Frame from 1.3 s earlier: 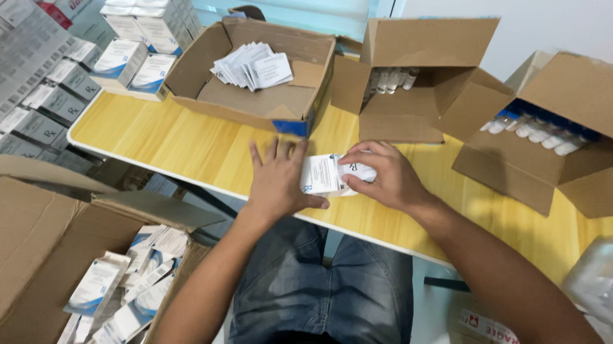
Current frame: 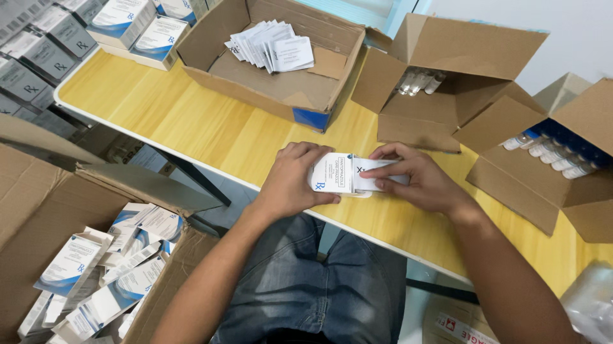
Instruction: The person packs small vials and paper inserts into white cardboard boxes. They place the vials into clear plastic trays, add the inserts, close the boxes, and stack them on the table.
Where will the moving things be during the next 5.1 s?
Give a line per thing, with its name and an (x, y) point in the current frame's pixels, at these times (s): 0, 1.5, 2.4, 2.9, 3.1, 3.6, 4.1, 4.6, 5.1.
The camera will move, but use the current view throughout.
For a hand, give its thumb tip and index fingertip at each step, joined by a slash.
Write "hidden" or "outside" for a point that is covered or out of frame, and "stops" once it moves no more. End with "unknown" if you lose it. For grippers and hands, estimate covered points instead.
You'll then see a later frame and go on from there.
white and blue medicine box: (330, 173) (345, 180) stops
folded paper insert on clear vial tray: (377, 175) (389, 187) (385, 173) (386, 172) (386, 173) (383, 172) (380, 177) (378, 171) (373, 173)
left hand: (334, 203)/(330, 150) (347, 209)/(347, 155) (349, 201)/(342, 147) (350, 200)/(341, 147) (349, 201)/(342, 148) (349, 199)/(340, 147) (348, 203)/(344, 149) stops
right hand: (376, 188)/(363, 175) (377, 177)/(381, 178) (386, 166)/(385, 162) (381, 174)/(386, 160) (377, 178)/(384, 162) (390, 168)/(386, 162) (379, 173)/(388, 163) (391, 168)/(384, 165) (373, 178)/(379, 167)

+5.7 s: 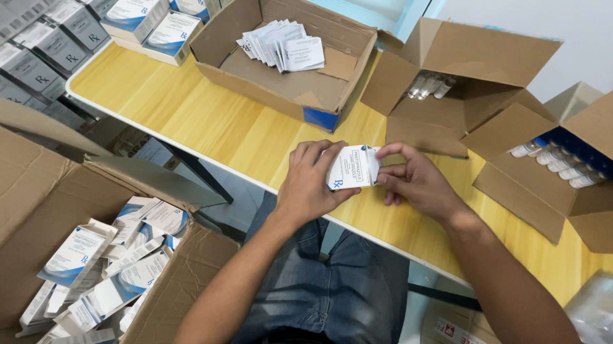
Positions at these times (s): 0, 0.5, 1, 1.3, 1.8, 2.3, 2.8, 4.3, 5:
white and blue medicine box: (349, 167) (348, 165) (351, 169) (353, 171) (360, 173) (360, 174) (357, 173) (374, 169) (376, 175)
left hand: (355, 194)/(343, 143) (356, 190)/(339, 141) (358, 194)/(344, 144) (358, 194)/(346, 145) (358, 195)/(353, 149) (358, 197)/(353, 150) (357, 196)/(351, 149) (363, 187)/(348, 150) (366, 182)/(357, 154)
right hand: (383, 179)/(380, 162) (378, 180)/(372, 165) (381, 174)/(375, 170) (380, 176)/(374, 172) (377, 183)/(376, 167) (377, 184)/(378, 166) (387, 168)/(379, 156) (402, 180)/(401, 171) (401, 176)/(404, 163)

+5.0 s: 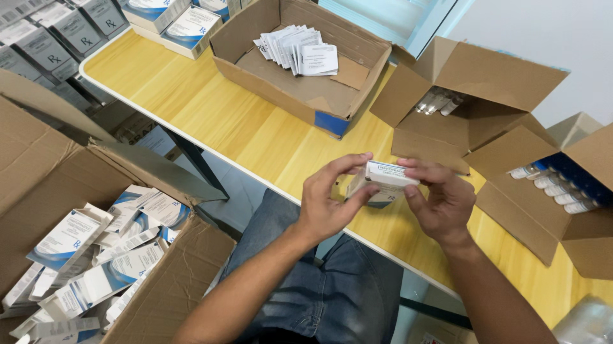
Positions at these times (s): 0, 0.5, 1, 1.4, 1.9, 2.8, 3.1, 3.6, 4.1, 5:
left hand: (373, 188)/(366, 161) (371, 182)/(371, 170) (372, 188)/(382, 172) (371, 181)/(362, 171) (372, 178)/(360, 174) (378, 177)/(386, 167) (377, 179)/(394, 168) (384, 181)/(390, 174) (393, 181)/(390, 167) (375, 205)/(356, 168)
right hand: (407, 185)/(411, 172) (410, 185)/(409, 176) (397, 183)/(406, 173) (397, 185)/(406, 174) (407, 179)/(410, 177) (404, 188)/(405, 178) (400, 188)/(403, 179) (398, 186)/(407, 180) (398, 191)/(411, 174) (371, 208)/(382, 171)

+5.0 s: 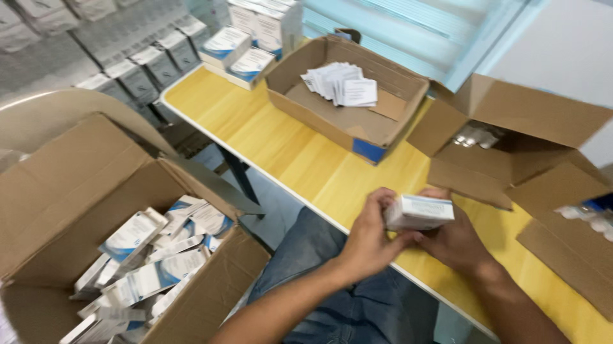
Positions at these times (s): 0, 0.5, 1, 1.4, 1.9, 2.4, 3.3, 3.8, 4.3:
white and blue medicine box: (419, 212) (416, 195) (244, 32) (242, 49) (243, 49) (243, 55) stops
white and blue medicine box: hidden hidden hidden hidden hidden hidden (172, 311) (169, 287) (131, 259)
left hand: (409, 229)/(392, 191) (407, 245)/(383, 186) (259, 55)/(207, 33) (247, 67)/(213, 51) (249, 70)/(215, 55) (167, 234)/(159, 219) (170, 310)/(171, 274) (154, 298)/(151, 274) (94, 258)/(82, 252)
right hand: (405, 232)/(417, 197) (415, 226)/(420, 188) (417, 234)/(405, 196) (409, 234)/(398, 201) (409, 233)/(397, 203) (356, 253)/(350, 230) (194, 337)/(192, 314) (181, 294)/(183, 242) (207, 246)/(203, 238)

